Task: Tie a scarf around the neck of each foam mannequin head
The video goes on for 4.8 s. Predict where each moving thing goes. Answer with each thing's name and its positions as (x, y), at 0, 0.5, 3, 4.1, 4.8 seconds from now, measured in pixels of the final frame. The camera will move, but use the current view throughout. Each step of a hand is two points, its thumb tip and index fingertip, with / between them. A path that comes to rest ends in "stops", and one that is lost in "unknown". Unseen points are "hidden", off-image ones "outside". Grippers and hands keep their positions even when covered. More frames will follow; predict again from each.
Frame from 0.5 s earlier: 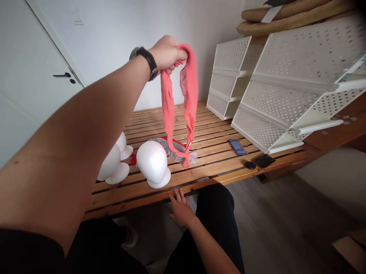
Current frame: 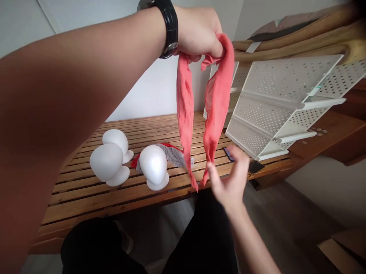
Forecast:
coral pink scarf: (222, 80) (192, 103) (154, 200) (158, 195) (158, 198)
left hand: (217, 56)/(208, 63) (180, 60)/(173, 63) (153, 200)/(152, 202) (158, 196)/(159, 194) (149, 202)/(151, 203)
right hand: (207, 166)/(224, 148) (170, 175)/(175, 175) (152, 206)/(151, 201) (163, 197)/(164, 195) (164, 199)/(165, 200)

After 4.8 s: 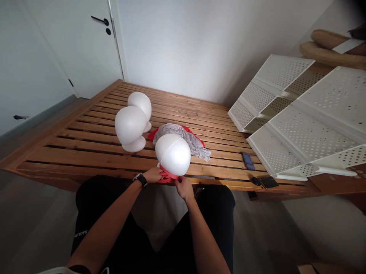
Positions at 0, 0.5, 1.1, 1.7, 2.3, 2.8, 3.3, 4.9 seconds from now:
white foam mannequin head: (173, 155) (173, 155) (173, 155) (164, 154) (170, 153) (202, 133) (243, 104) (229, 125)
coral pink scarf: (168, 177) (165, 176) (165, 178) (167, 183) (179, 179) (193, 173) (237, 134) (224, 144)
left hand: (162, 178)/(164, 180) (164, 175)/(164, 179) (167, 178)/(161, 185) (177, 185)/(177, 194) unknown
right hand: (176, 180)/(176, 181) (176, 180)/(176, 182) (179, 183)/(188, 165) (167, 168)/(176, 140) (161, 164)/(179, 143) (197, 137)/(220, 125) (237, 110)/(260, 95) (239, 127)/(248, 126)

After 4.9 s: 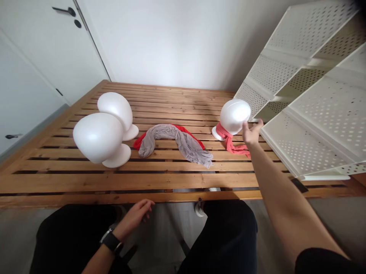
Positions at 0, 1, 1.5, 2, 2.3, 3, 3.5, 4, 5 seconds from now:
white foam mannequin head: (100, 139) hidden hidden (161, 160) stops
gray scarf: (178, 137) (178, 137) (178, 137) (178, 137) (178, 137) (178, 137) (164, 123) (216, 103) (222, 234)
right hand: (248, 122)/(261, 118) (194, 186)/(194, 180) (188, 185)/(187, 179) (183, 198)/(180, 188) (183, 199)/(181, 185) (183, 197)/(181, 189) (184, 198)/(182, 192) (219, 189)/(212, 186) unknown

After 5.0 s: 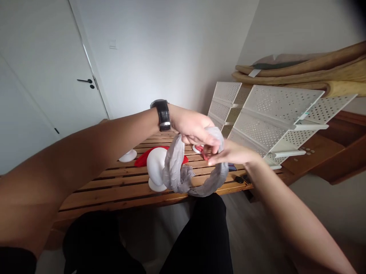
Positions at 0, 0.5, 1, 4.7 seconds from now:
gray scarf: (192, 179) (211, 128) (198, 136) (161, 197)
left hand: (221, 147)/(212, 143) (216, 47)/(218, 73) (105, 55)/(122, 75) (151, 190)/(155, 189)
right hand: (207, 167)/(200, 155) (202, 158)/(199, 158) (208, 154)/(212, 155) (174, 195)/(172, 198)

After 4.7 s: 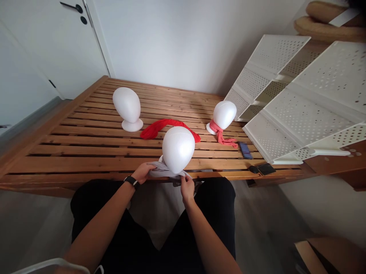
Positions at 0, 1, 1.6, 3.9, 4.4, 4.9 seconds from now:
white foam mannequin head: (178, 149) (178, 149) (171, 153) (242, 132) (238, 130) (235, 129)
gray scarf: (166, 170) (161, 173) (181, 188) (215, 149) stops
left hand: (159, 166)/(162, 166) (144, 171)/(143, 173) (189, 213)/(186, 218) (205, 139)/(205, 133) (200, 142)/(199, 141) (192, 141)/(191, 140)
right hand: (182, 175)/(179, 176) (179, 175)/(177, 175) (170, 163)/(190, 143) (239, 139)/(260, 127) (235, 136)/(254, 125) (234, 133)/(251, 122)

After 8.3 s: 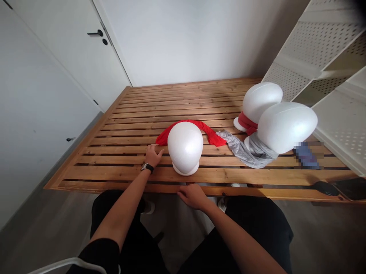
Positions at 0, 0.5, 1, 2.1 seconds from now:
bright red scarf: (198, 124) (197, 125) (185, 80) (311, 161)
left hand: (163, 150)/(158, 144) (163, 126)/(163, 128) outside unknown
right hand: (179, 193)/(182, 196) (180, 194)/(179, 196) (187, 199)/(183, 199) unknown

